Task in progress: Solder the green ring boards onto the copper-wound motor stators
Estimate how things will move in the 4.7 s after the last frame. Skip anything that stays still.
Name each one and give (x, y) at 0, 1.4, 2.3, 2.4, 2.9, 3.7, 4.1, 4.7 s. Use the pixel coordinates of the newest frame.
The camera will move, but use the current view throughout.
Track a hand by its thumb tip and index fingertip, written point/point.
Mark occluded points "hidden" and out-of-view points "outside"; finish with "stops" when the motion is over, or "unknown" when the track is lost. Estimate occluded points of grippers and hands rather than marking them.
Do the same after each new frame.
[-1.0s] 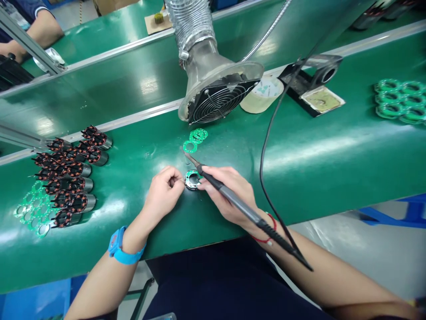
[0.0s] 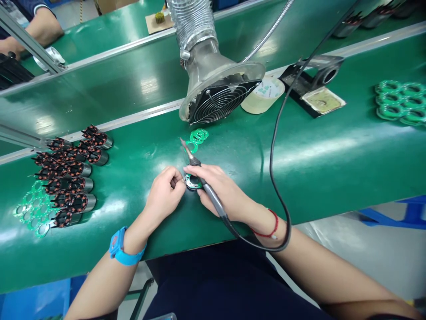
soldering iron: (209, 192) (220, 197) (251, 191) (232, 185) (214, 184) (214, 198) (256, 198) (253, 196)
right hand: (200, 188)/(186, 169) (203, 186)/(194, 172) (222, 185)/(219, 169) (212, 182)/(207, 163) (199, 185)/(194, 162) (200, 187)/(189, 174) (221, 189)/(214, 178) (222, 189)/(213, 183)

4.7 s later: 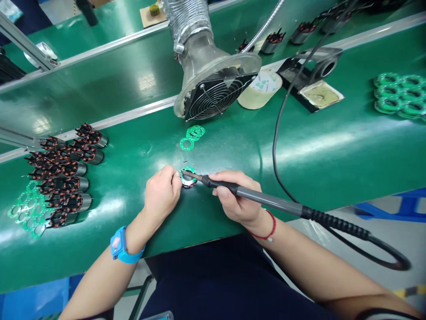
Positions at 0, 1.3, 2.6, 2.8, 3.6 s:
soldering iron: (248, 193) (210, 190) (245, 170) (250, 172) (252, 178)
copper-wound stator with green ring board: (188, 177) (188, 179) (163, 150) (134, 128) (134, 128)
left hand: (175, 173)/(174, 184) (193, 183)/(191, 169) (171, 155)/(166, 138) (184, 145)/(182, 130) (108, 136)/(94, 125)
right hand: (216, 187)/(208, 181) (193, 182)/(190, 167) (225, 165)/(233, 141) (228, 166)/(237, 142) (230, 170)/(233, 150)

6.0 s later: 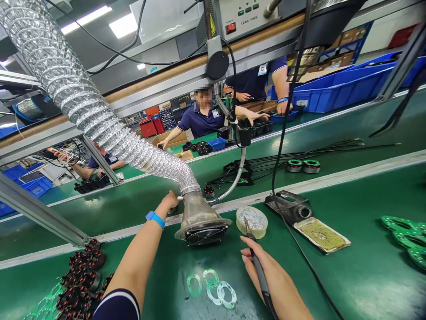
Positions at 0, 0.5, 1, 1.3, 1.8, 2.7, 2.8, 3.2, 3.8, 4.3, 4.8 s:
soldering iron: (260, 271) (257, 272) (257, 273) (261, 268) (267, 272) outside outside outside outside outside outside
copper-wound motor stator: hidden hidden hidden hidden (149, 310) outside outside outside outside outside outside
green ring circuit board: (194, 284) (194, 284) (194, 284) (194, 284) (194, 284) (194, 284) (194, 284) (192, 313) (198, 318) outside outside
bunch of copper-wound stators: hidden hidden hidden hidden (166, 279) (122, 275) stops
right hand: (247, 257)/(241, 240) (247, 256)/(240, 239) (249, 257)/(239, 240) (251, 254)/(241, 239) (249, 261)/(247, 242) (210, 318)/(209, 295) outside/(199, 296) outside/(187, 299) outside outside/(209, 303) outside

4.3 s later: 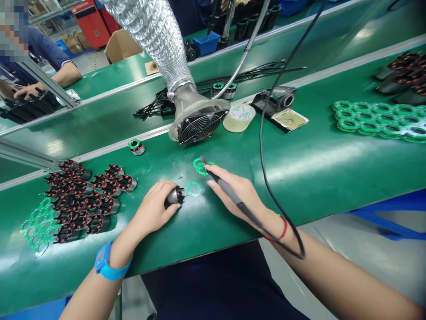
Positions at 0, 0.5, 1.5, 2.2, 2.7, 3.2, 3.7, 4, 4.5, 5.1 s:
soldering iron: (230, 191) (245, 201) (242, 209) (240, 209) (218, 210) (217, 204) (200, 200) (202, 205) (189, 199) (201, 204)
copper-wound motor stator: (174, 196) (179, 194) (179, 196) (179, 196) (179, 195) (175, 197) (181, 202) (182, 200) (176, 198) (184, 196)
green ring circuit board: (194, 188) (194, 188) (194, 188) (194, 188) (194, 187) (195, 191) (192, 198) (196, 200) (182, 193) (187, 195)
left hand: (176, 204)/(179, 190) (181, 202)/(184, 186) (180, 202)/(185, 187) (179, 202)/(184, 187) (179, 202)/(184, 187) (181, 205)/(178, 185) (184, 207)/(185, 191) (176, 208)/(181, 192) (180, 202)/(181, 190) (190, 200)/(187, 187)
right hand: (211, 182)/(205, 171) (222, 198)/(219, 196) (220, 205)/(216, 201) (219, 204)/(216, 199) (205, 203)/(195, 193) (202, 198)/(198, 186) (184, 201)/(181, 182) (191, 208)/(184, 189) (183, 197)/(174, 184) (195, 198)/(183, 183)

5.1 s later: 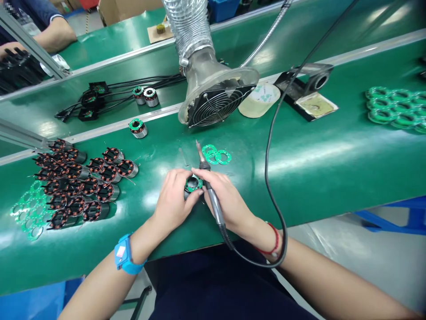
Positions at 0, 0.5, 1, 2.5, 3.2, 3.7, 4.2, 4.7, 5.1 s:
soldering iron: (212, 196) (219, 192) (205, 189) (248, 193) (211, 186) (208, 192) (205, 203) (243, 196) (245, 196)
left hand: (199, 190)/(196, 176) (194, 189)/(198, 176) (189, 194)/(184, 162) (176, 182)/(175, 186) (182, 181)/(179, 184) (174, 182)/(176, 186) (178, 181)/(177, 184) (174, 180)/(174, 183) (174, 182)/(175, 183)
right hand: (205, 188)/(193, 171) (205, 186)/(200, 170) (199, 190)/(186, 170) (217, 189)/(210, 184) (192, 185)/(189, 162) (192, 192)/(185, 170) (193, 195)/(180, 180) (215, 191)/(207, 182) (215, 192)/(207, 183)

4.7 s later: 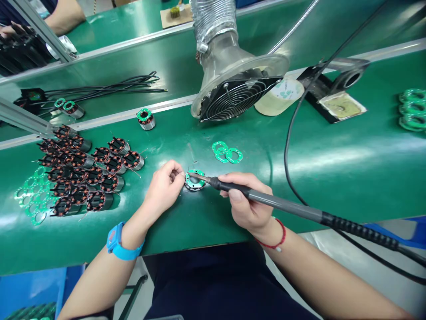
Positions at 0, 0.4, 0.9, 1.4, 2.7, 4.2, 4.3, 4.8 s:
soldering iron: (260, 197) (261, 198) (217, 191) (221, 186) (261, 200) (220, 190) (219, 189) (223, 186)
left hand: (181, 176)/(182, 178) (181, 177)/(182, 179) (181, 176)/(182, 179) (183, 184)/(185, 185) (182, 176)/(180, 184) (197, 189)/(199, 167) (197, 190)/(191, 164) (193, 190)/(198, 171)
right hand: (227, 190)/(219, 180) (228, 191)/(219, 181) (203, 187)/(192, 167) (201, 186)/(202, 160) (230, 193)/(218, 183) (199, 187)/(200, 165) (198, 185)/(200, 165) (204, 180)/(204, 162)

